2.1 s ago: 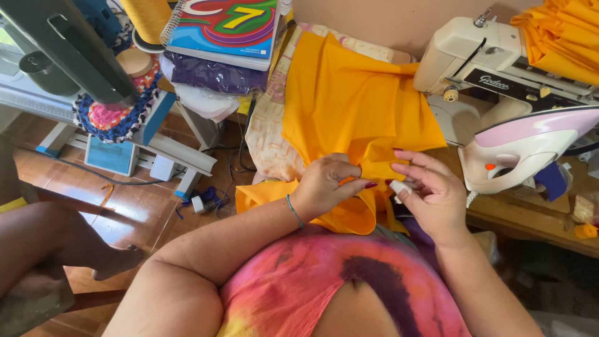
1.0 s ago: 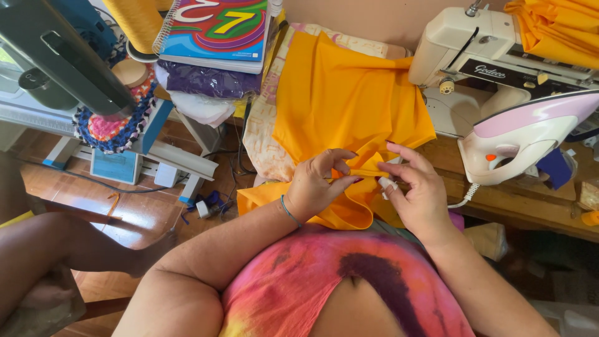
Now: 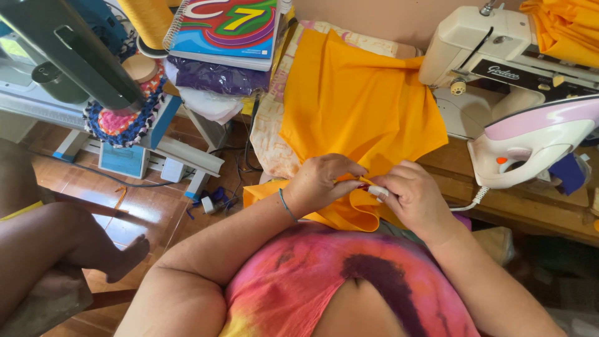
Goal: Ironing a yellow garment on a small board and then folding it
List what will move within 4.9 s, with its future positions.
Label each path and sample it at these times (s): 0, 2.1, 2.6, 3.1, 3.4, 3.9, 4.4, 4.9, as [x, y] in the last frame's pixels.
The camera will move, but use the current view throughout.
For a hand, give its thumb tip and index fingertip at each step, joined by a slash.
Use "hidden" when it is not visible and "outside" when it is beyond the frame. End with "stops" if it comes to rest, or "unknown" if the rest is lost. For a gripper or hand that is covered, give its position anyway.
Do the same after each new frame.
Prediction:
yellow sleeveless top: [356, 126] hidden hidden [355, 98] [341, 108] [344, 112] [338, 114] [340, 115]

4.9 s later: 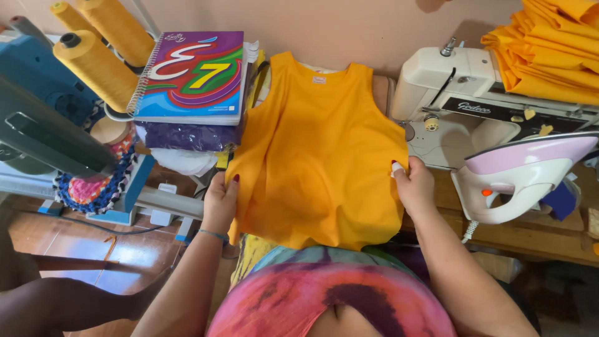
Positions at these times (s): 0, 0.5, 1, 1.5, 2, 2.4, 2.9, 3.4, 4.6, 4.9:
yellow sleeveless top: [318, 157] [312, 164] [309, 169] [324, 164] [326, 173] [316, 167] [301, 164] stops
white and lilac iron: [518, 173] [518, 173] [518, 173] [518, 173] [518, 173] [507, 173] [357, 174] [350, 139] [313, 167] [328, 176]
left hand: [233, 181]/[233, 183] [236, 175]/[238, 172] [256, 178]/[246, 164] [332, 144]/[329, 120] [353, 160]/[352, 134] [313, 149]/[308, 126] [290, 129]/[290, 107] [287, 139]/[296, 115] [269, 253]/[269, 254] [272, 254]/[272, 254]
right hand: [397, 170]/[398, 164] [400, 177]/[407, 163] [402, 176]/[417, 157] [405, 169]/[415, 137] [497, 232]/[514, 234] [494, 208]/[506, 198] [367, 157]/[380, 150] [348, 119]/[365, 118] [313, 156]/[317, 146] [327, 160]/[334, 151]

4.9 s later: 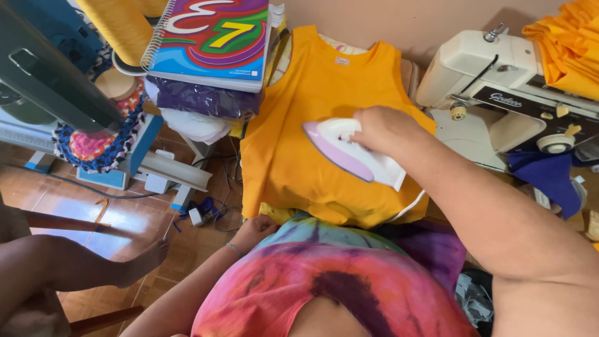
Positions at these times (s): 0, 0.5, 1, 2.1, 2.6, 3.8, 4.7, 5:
yellow sleeveless top: [328, 126] [328, 126] [328, 126] [345, 139] [343, 140] [374, 134] [367, 139] [366, 137]
white and lilac iron: [356, 152] [390, 169] [534, 168] [517, 174] stops
left hand: [276, 228]/[276, 228] [270, 231]/[270, 230] [274, 225]/[267, 230] [332, 179]/[337, 161] [334, 151]/[327, 122] [357, 139]/[354, 123] [309, 90]/[301, 85] [289, 77]/[289, 78]
right hand: [352, 136]/[358, 128] [389, 152]/[395, 147] [538, 194]/[555, 186] [430, 187]/[435, 166] [422, 159]/[418, 159] [467, 109]/[486, 67] [345, 188]/[332, 163] [346, 189]/[334, 165]

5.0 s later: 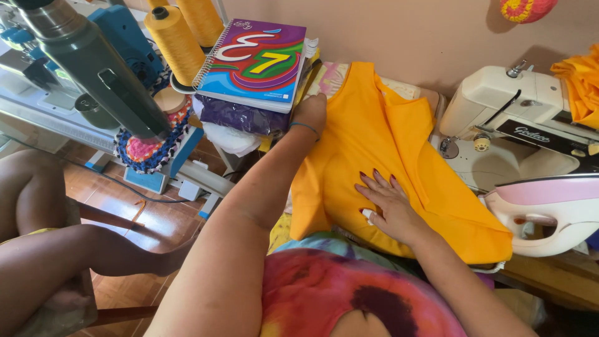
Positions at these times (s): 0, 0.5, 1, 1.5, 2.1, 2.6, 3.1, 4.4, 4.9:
yellow sleeveless top: [388, 164] [382, 165] [380, 163] [376, 169] [374, 172] [377, 174] [372, 172] [369, 177] [367, 179]
left hand: [320, 105]/[320, 106] [323, 122]/[307, 111] [299, 158]/[298, 158] [307, 152]/[294, 131] [314, 156]/[310, 138] [315, 166]/[305, 141] [297, 216]/[299, 215] [292, 181]/[290, 178] [303, 135]/[313, 121]
right hand: [366, 213]/[356, 189] [367, 214]/[356, 194] [369, 217]/[357, 194] [472, 258]/[469, 253] [544, 248]/[554, 238] [547, 268]/[555, 272] [393, 272]/[375, 261] [414, 267]/[412, 281] [367, 160]/[368, 149]

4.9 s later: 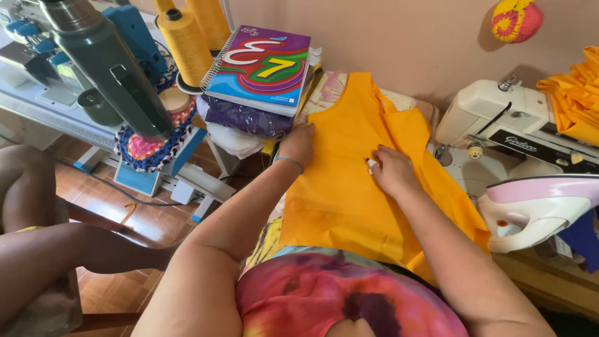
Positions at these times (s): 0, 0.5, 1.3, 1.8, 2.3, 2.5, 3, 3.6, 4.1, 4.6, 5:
yellow sleeveless top: [365, 183] [359, 159] [360, 142] [368, 145] [387, 151] [395, 148] [373, 145] [352, 145] [357, 150] [370, 150] [359, 144]
white and lilac iron: [538, 208] [538, 208] [538, 208] [538, 208] [538, 208] [538, 208] [532, 203] [466, 243] [504, 267] [500, 273] [501, 251]
left hand: [308, 136]/[317, 123] [307, 138]/[313, 123] [317, 121]/[320, 106] [339, 145]/[332, 125] [364, 140]/[358, 115] [369, 164]/[376, 142] [300, 157]/[290, 143] [307, 142]/[302, 138] [295, 145]/[302, 129] [367, 166]/[372, 143] [414, 190]/[418, 166]
right hand: [370, 162]/[370, 151] [384, 115]/[396, 101] [410, 92]/[414, 82] [369, 152]/[377, 133] [446, 251]/[439, 246] [519, 262]/[532, 267] [506, 230]/[518, 226] [500, 250]/[502, 232] [535, 273]/[532, 258] [535, 285]/[533, 266] [536, 261]/[531, 243]

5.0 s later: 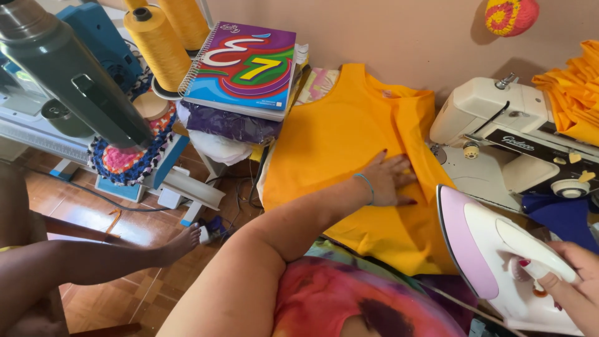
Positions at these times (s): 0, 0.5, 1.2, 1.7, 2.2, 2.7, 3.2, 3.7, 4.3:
white and lilac iron: [501, 257] [381, 181] [352, 130] [331, 176] [325, 142] [349, 188] [325, 146] [325, 169] [338, 179]
left hand: [411, 197]/[413, 170] [294, 225]/[289, 222] [279, 249]/[272, 261] [278, 253]/[272, 265] [278, 248]/[260, 261] [275, 251]/[268, 266] [275, 248]/[269, 262] [277, 251]/[270, 265] [274, 253]/[266, 266]
right hand: [539, 271]/[532, 250] [385, 168]/[391, 159] [343, 120]/[354, 112] [324, 160]/[333, 152] [320, 126]/[333, 120] [349, 177]/[352, 167] [319, 133]/[327, 123] [321, 158]/[325, 147] [349, 175]/[355, 164]

